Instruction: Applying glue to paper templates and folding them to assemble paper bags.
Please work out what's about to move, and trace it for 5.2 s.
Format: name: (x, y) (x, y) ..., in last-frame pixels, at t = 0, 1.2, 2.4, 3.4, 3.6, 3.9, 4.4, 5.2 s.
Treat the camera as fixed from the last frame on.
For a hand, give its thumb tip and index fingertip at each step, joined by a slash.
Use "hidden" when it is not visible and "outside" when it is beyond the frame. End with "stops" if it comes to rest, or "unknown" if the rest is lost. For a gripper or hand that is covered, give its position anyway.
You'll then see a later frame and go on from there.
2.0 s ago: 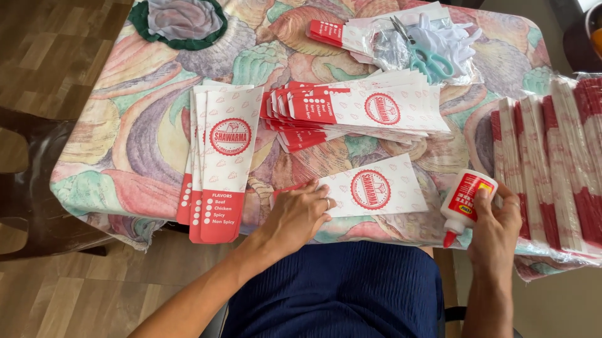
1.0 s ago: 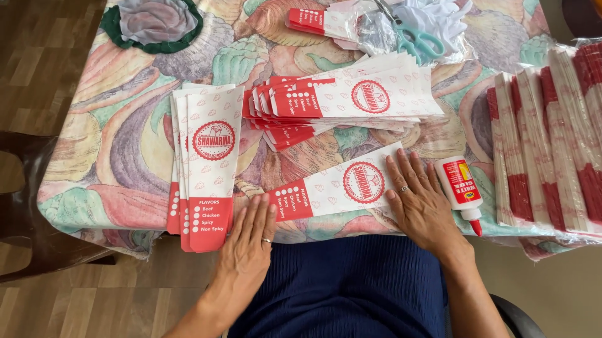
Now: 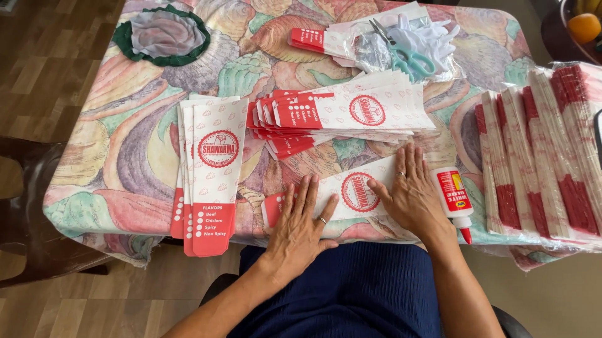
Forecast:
white glue bottle with red nozzle: (454, 197) (447, 191) (452, 214) (374, 204) (452, 184) (450, 187) (451, 192) (451, 192)
red and white shawarma paper bag: (340, 195) (202, 165) stops
red and white shawarma paper bag: (350, 110) (339, 202) (344, 203) (339, 195) (341, 201) (339, 202) (336, 202) (334, 212)
left hand: (339, 244)/(336, 194) (319, 231)/(318, 210) (314, 195)/(307, 198) (318, 194)/(314, 196) (324, 221)/(323, 203) (331, 240)/(331, 211) (300, 252)/(300, 210) (327, 244)/(330, 208)
right hand: (368, 181)/(401, 149) (449, 196)/(474, 172) (448, 222)/(476, 218) (377, 207)/(393, 195) (461, 177)/(456, 178) (458, 186)/(473, 168) (375, 205)/(376, 172) (388, 151)/(398, 162)

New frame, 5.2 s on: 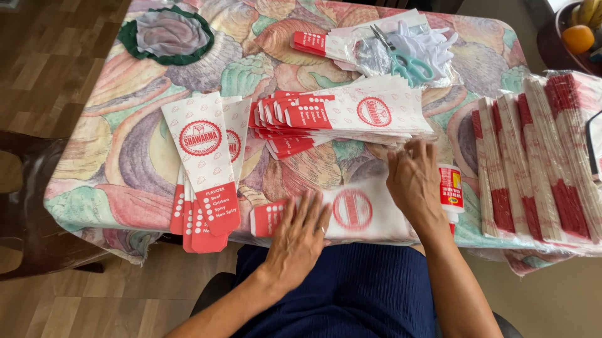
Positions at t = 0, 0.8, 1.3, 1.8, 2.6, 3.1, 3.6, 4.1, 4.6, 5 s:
red and white shawarma paper bag: (334, 212) (212, 158) (214, 166) stops
red and white shawarma paper bag: (357, 112) (336, 199) (338, 200) (340, 201) (342, 205) stops
left hand: (326, 243)/(331, 208) (228, 160)/(221, 140) (313, 220)/(317, 215) (307, 215)/(314, 217) (308, 224)/(314, 223) (306, 223)/(312, 220) (315, 228)/(311, 222) (300, 234)/(317, 223) (363, 208)/(365, 203) (354, 213)/(351, 185)
right hand: (389, 153)/(397, 164) (342, 227)/(345, 205) (384, 228)/(383, 221) (387, 228)/(387, 225) (394, 236)/(392, 230) (393, 235)/(392, 231) (385, 231)/(392, 231) (379, 232)/(382, 186) stops

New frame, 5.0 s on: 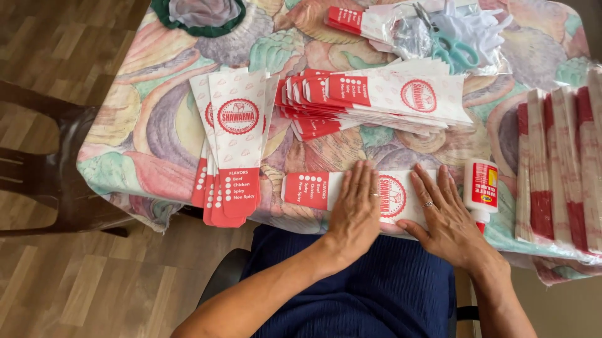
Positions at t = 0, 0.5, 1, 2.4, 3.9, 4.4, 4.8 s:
white glue bottle with red nozzle: (482, 190) (482, 190) (482, 190) (502, 198) (364, 213) (460, 209) (479, 205)
left hand: (376, 201)/(375, 172) (315, 203)/(304, 170) (315, 204)/(305, 169) (329, 213)/(334, 202) (334, 179)/(332, 177) (332, 204)/(328, 199) (325, 215)/(334, 213)
right hand: (400, 227)/(412, 175) (398, 224)/(424, 170) (359, 224)/(401, 167) (502, 205)/(506, 198) (360, 222)/(378, 210) (463, 217)/(481, 206) (490, 200)/(508, 189)

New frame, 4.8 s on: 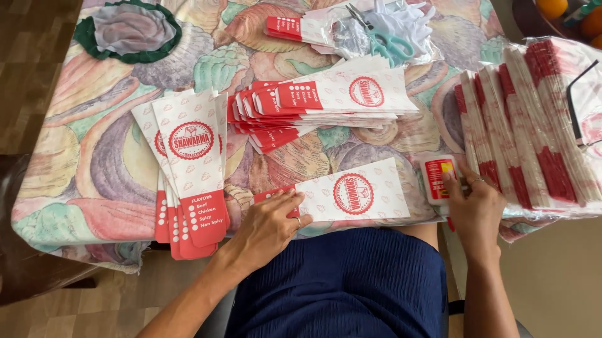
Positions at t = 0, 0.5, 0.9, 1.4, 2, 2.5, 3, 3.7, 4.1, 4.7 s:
red and white shawarma paper bag: (332, 197) (333, 195) (335, 195) (332, 196) (328, 212) (174, 162) (189, 164) stops
red and white shawarma paper bag: (348, 93) (348, 93) (348, 93) (348, 93) (348, 93) (359, 123) (340, 191) stops
left hand: (301, 222)/(309, 218) (281, 225)/(311, 214) (278, 230)/(312, 217) (265, 236)/(274, 201) (310, 222)/(315, 208) (171, 166)/(140, 154) (299, 216)/(306, 211) (298, 216)/(305, 215) (297, 215)/(306, 211) (297, 218)/(305, 216)
right hand: (448, 176)/(461, 163) (378, 232)/(381, 198) (318, 210)/(314, 178) (367, 206)/(382, 164) (376, 140)/(384, 133) (376, 140)/(367, 132) (388, 213)/(386, 207) (397, 217)/(391, 213) (403, 215)/(398, 212) (399, 219)/(399, 213)

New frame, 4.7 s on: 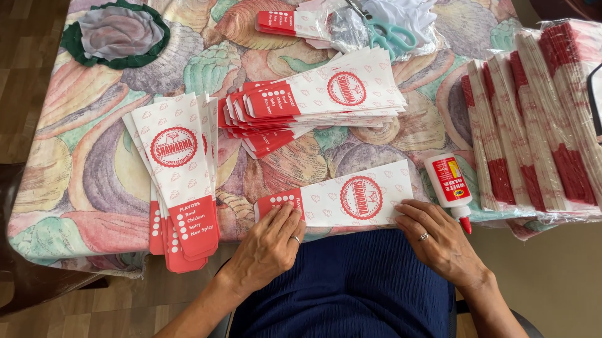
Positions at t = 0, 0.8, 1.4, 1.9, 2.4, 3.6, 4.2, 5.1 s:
left hand: (292, 227)/(301, 224) (289, 232)/(299, 224) (317, 222)/(287, 237) (310, 217)/(304, 188) (384, 213)/(372, 171) (294, 225)/(271, 186) (293, 224)/(272, 189) (318, 219)/(318, 213)
right hand: (399, 225)/(399, 219) (400, 225)/(401, 222) (377, 221)/(393, 219) (374, 221)/(384, 167) (380, 223)/(392, 165) (321, 241)/(342, 172) (378, 267)/(408, 207) (438, 190)/(457, 188)

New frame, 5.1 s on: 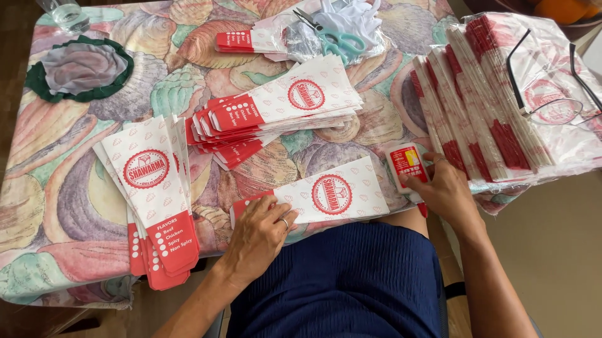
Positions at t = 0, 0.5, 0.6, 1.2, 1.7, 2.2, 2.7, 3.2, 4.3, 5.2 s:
white glue bottle with red nozzle: (408, 171) (450, 187) (446, 191) (427, 194) (345, 209) (281, 220) (408, 157) stops
red and white shawarma paper bag: (310, 199) (307, 195) (307, 195) (310, 199) (305, 198) (302, 192) (308, 197) (306, 195) (306, 197) (298, 208)
left hand: (294, 218)/(294, 212) (288, 222)/(289, 205) (289, 219)/(289, 206) (283, 202)/(280, 199) (284, 196)/(275, 195) (280, 195)/(276, 193) (291, 225)/(284, 219) (290, 225)/(294, 221) (309, 209)/(299, 180) (293, 233)/(276, 218)
right hand: (403, 176)/(422, 172) (452, 192)/(467, 184) (445, 198)/(466, 188) (423, 200)/(443, 194) (344, 217)/(355, 206) (283, 230)/(294, 217) (408, 144)/(419, 135) (347, 207)/(344, 208) (333, 212)/(337, 160) (314, 120)/(309, 99)

